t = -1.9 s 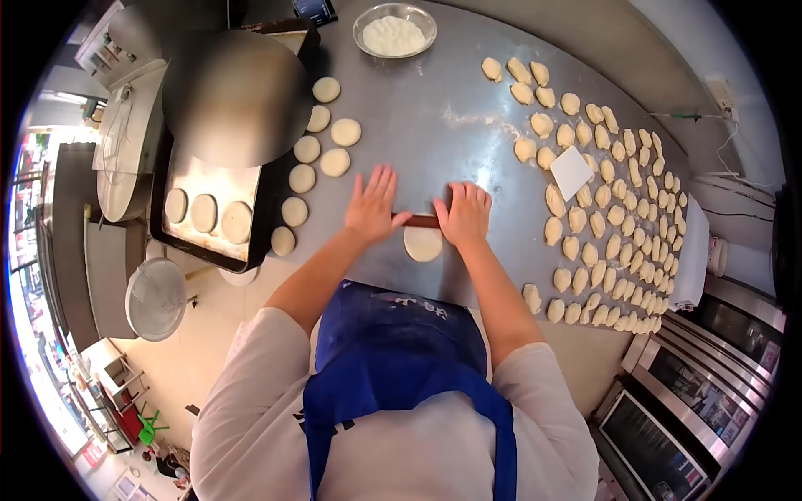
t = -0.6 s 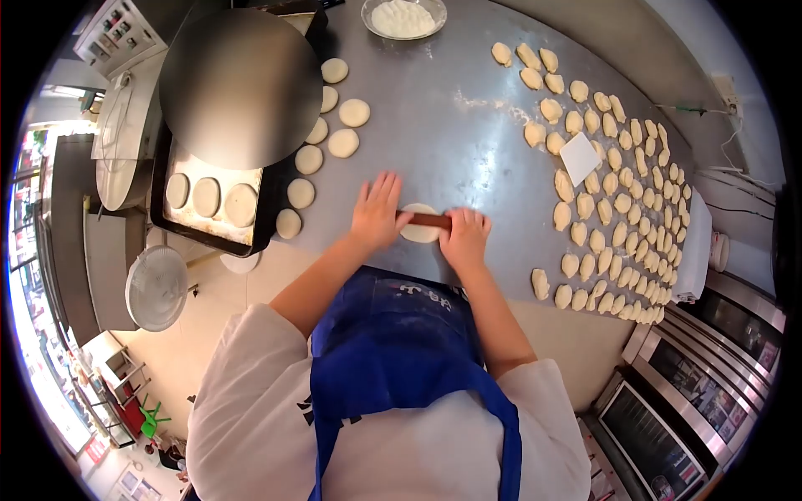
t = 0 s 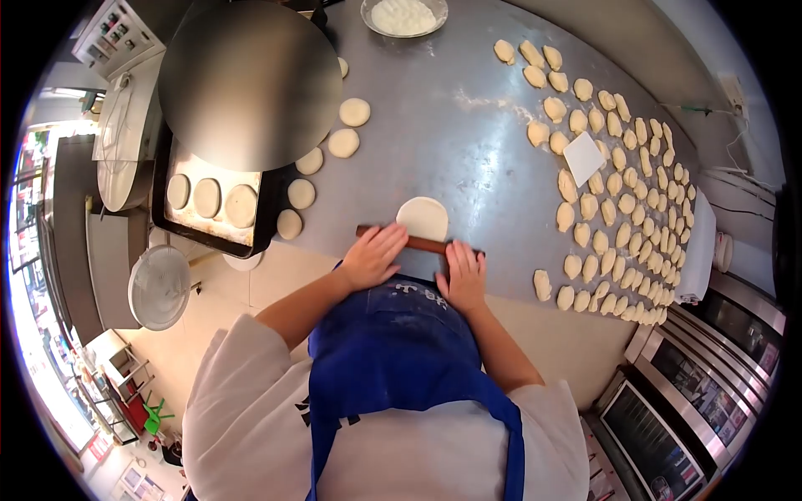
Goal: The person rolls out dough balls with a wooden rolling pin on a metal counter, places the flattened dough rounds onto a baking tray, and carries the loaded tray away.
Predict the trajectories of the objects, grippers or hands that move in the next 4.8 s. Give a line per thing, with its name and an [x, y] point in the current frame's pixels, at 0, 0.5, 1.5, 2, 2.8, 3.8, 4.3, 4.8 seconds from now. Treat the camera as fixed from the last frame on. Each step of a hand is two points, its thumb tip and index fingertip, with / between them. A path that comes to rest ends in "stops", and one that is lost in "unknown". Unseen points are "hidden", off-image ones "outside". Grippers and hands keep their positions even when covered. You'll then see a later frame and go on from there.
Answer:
wooden rolling pin: [420, 243] [427, 246] [419, 248] [384, 244] [383, 190] [385, 179] [428, 214] [427, 219]
pale dough round: [422, 219] [429, 224] [254, 145] [248, 149] stops
pale dough round: [343, 143] [343, 143] [343, 143] [343, 143] [425, 228] [427, 222] stops
left hand: [397, 269]/[407, 235] [426, 217]/[425, 204] [234, 131]/[250, 129] [251, 150]/[236, 134] [365, 214]/[364, 194] [365, 216]/[359, 193] [412, 213]/[403, 178] [410, 215]/[412, 182]
right hand: [436, 273]/[448, 243] [443, 266]/[453, 242] [451, 262]/[456, 250] [413, 223]/[417, 202] [418, 220]/[423, 212] [394, 205]/[409, 165] [448, 202]/[460, 197] [449, 220]/[462, 195]

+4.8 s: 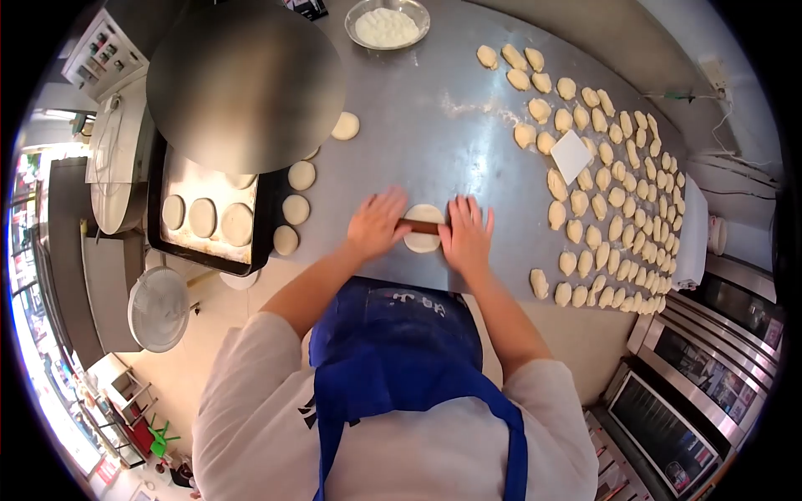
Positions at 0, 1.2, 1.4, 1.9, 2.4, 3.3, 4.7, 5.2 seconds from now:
wooden rolling pin: [421, 227] [404, 235] [407, 209] [406, 234] [417, 265] [395, 245] [390, 196] [384, 200]
pale dough round: [422, 228] [408, 221] [406, 221] [415, 212] [387, 212] [255, 106] stops
left hand: [405, 225]/[404, 192] [391, 260]/[386, 218] [399, 204]/[383, 166] [411, 218]/[406, 188] [372, 205]/[366, 201] [294, 124]/[287, 103] [373, 225]/[372, 202] [370, 228]/[365, 205]
right hand: [443, 226]/[454, 201] [432, 247]/[439, 227] [430, 193]/[444, 164] [437, 243]/[439, 219] [452, 262]/[450, 254] [396, 198]/[405, 176] [402, 228]/[413, 194] [402, 210]/[420, 177]

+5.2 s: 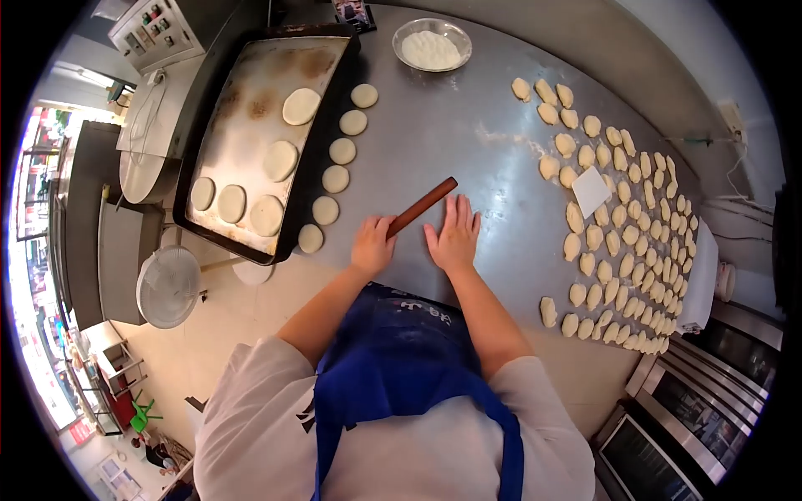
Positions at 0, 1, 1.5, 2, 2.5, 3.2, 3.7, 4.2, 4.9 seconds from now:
wooden rolling pin: [412, 213] [455, 234] [449, 285] [449, 236] [444, 220] [440, 279] [440, 248] [432, 243] [394, 249]
pale dough round: hidden [452, 250] [459, 256] [443, 231] [442, 231] [449, 241] [317, 68] [320, 60] [320, 60]
left hand: [394, 238]/[393, 215] [440, 217]/[441, 189] [461, 250]/[456, 239] [424, 238]/[418, 202] [432, 208]/[429, 174] [451, 240]/[440, 230] [292, 51]/[309, 50] [319, 56]/[309, 37] [399, 262]/[401, 240]
right hand: [428, 225]/[448, 196] [480, 221]/[496, 203] [469, 288]/[475, 273] [471, 246]/[475, 231] [465, 217]/[482, 192] [473, 285]/[475, 276] [465, 271]/[472, 261] [461, 268]/[468, 255] [360, 93]/[368, 84]

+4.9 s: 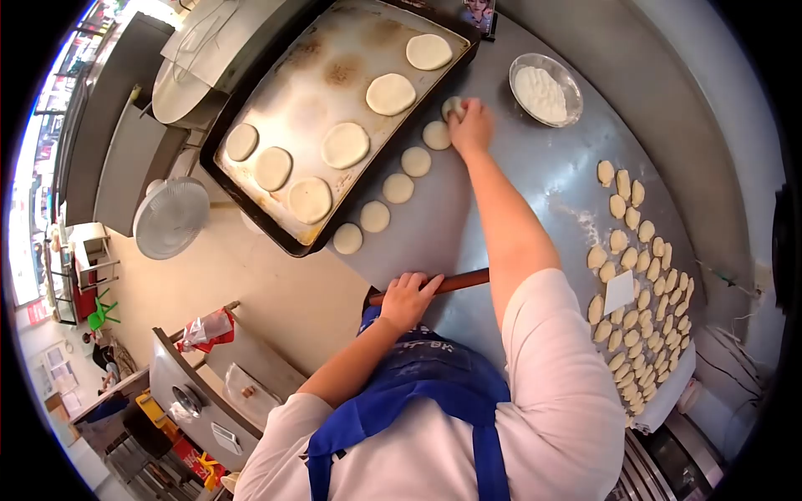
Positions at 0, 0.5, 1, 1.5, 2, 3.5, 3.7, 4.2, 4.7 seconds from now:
wooden rolling pin: [434, 287] [443, 250] [458, 248] [454, 257] [486, 299] [477, 293] [476, 293] [471, 297] [463, 311]
pale dough round: [454, 109] [477, 311] [479, 309] [480, 307] [481, 305] [475, 284] stops
left hand: [431, 296]/[441, 277] [440, 258]/[449, 239] [451, 256]/[462, 237] [424, 278]/[432, 258] [470, 292]/[482, 262] [460, 293]/[471, 259] [465, 283]/[475, 249] [453, 299]/[466, 272] [480, 278]/[480, 268]
right hand: [458, 107]/[469, 100] [486, 299]/[491, 296] [459, 291]/[487, 269] [467, 277]/[498, 257] [506, 301]/[519, 300] [490, 311]/[502, 300] [489, 306]/[515, 291] [483, 314]/[507, 298] [471, 332]/[486, 319]

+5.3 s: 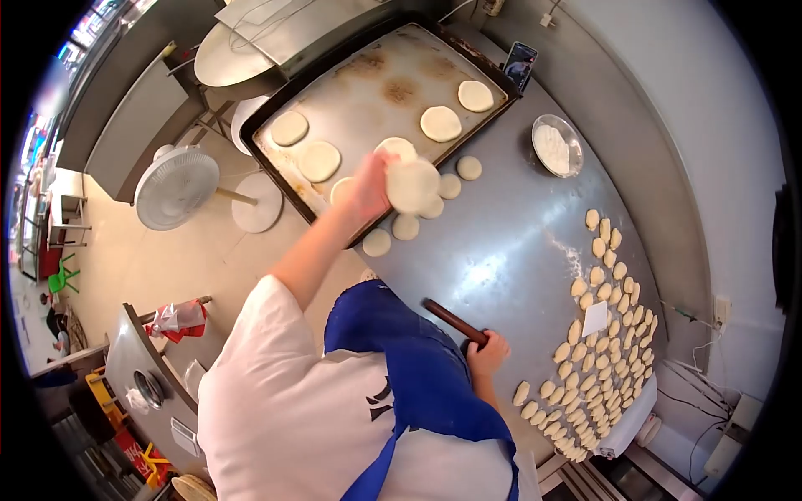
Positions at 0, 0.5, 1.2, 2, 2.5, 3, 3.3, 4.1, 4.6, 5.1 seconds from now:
wooden rolling pin: [461, 326] [469, 318] [469, 325] [480, 278] [484, 271] [496, 274] [484, 318] [478, 319] [460, 339] [484, 304]
pale dough round: [412, 185] [365, 125] stops
pale dough round: [376, 242] [376, 242] [374, 242] hidden hidden hidden [481, 320] [482, 322] [481, 304] [482, 303]
left hand: [387, 147]/[410, 158] [360, 100]/[358, 102] [452, 319]/[461, 304] [448, 287]/[459, 270] [448, 284]/[459, 266] [465, 286]/[475, 273] [476, 318]/[492, 292] [489, 315]/[496, 305] [476, 307]/[475, 280] [477, 295]/[487, 269]
right hand: [477, 341]/[485, 334] [476, 339]/[487, 333] [378, 245]/[387, 226] [477, 309]/[481, 311] [471, 297]/[496, 280] [478, 294]/[502, 280] [493, 329]/[503, 327] [486, 332]/[507, 319] [478, 353]/[484, 346] [494, 316]/[514, 303]

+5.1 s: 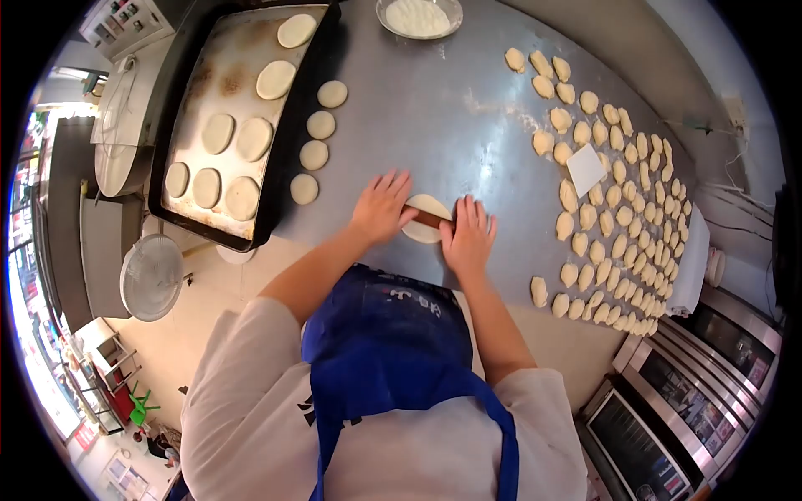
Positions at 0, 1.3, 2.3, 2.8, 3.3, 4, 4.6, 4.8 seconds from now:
wooden rolling pin: [426, 218] [429, 228] [422, 232] [402, 238] [391, 205] [392, 180] [427, 228] [430, 203]
pale dough round: [425, 218] [273, 167] [186, 129] stops
pale dough round: [303, 189] [303, 189] [302, 190] [301, 190] [401, 228] [417, 226] [430, 225] [429, 220]
left hand: [413, 212]/[409, 179] [237, 161]/[255, 148] [326, 203]/[330, 183] [383, 255]/[383, 242] [369, 230]/[367, 210] [370, 210]/[369, 188] [412, 229]/[408, 195] [416, 189]/[406, 154]
right hand: [447, 224]/[462, 200] [458, 249]/[460, 237] [447, 250]/[452, 233] [301, 190]/[301, 170] [400, 226]/[403, 218] [399, 208]/[415, 172] [446, 230]/[457, 222] [454, 181]/[471, 165]

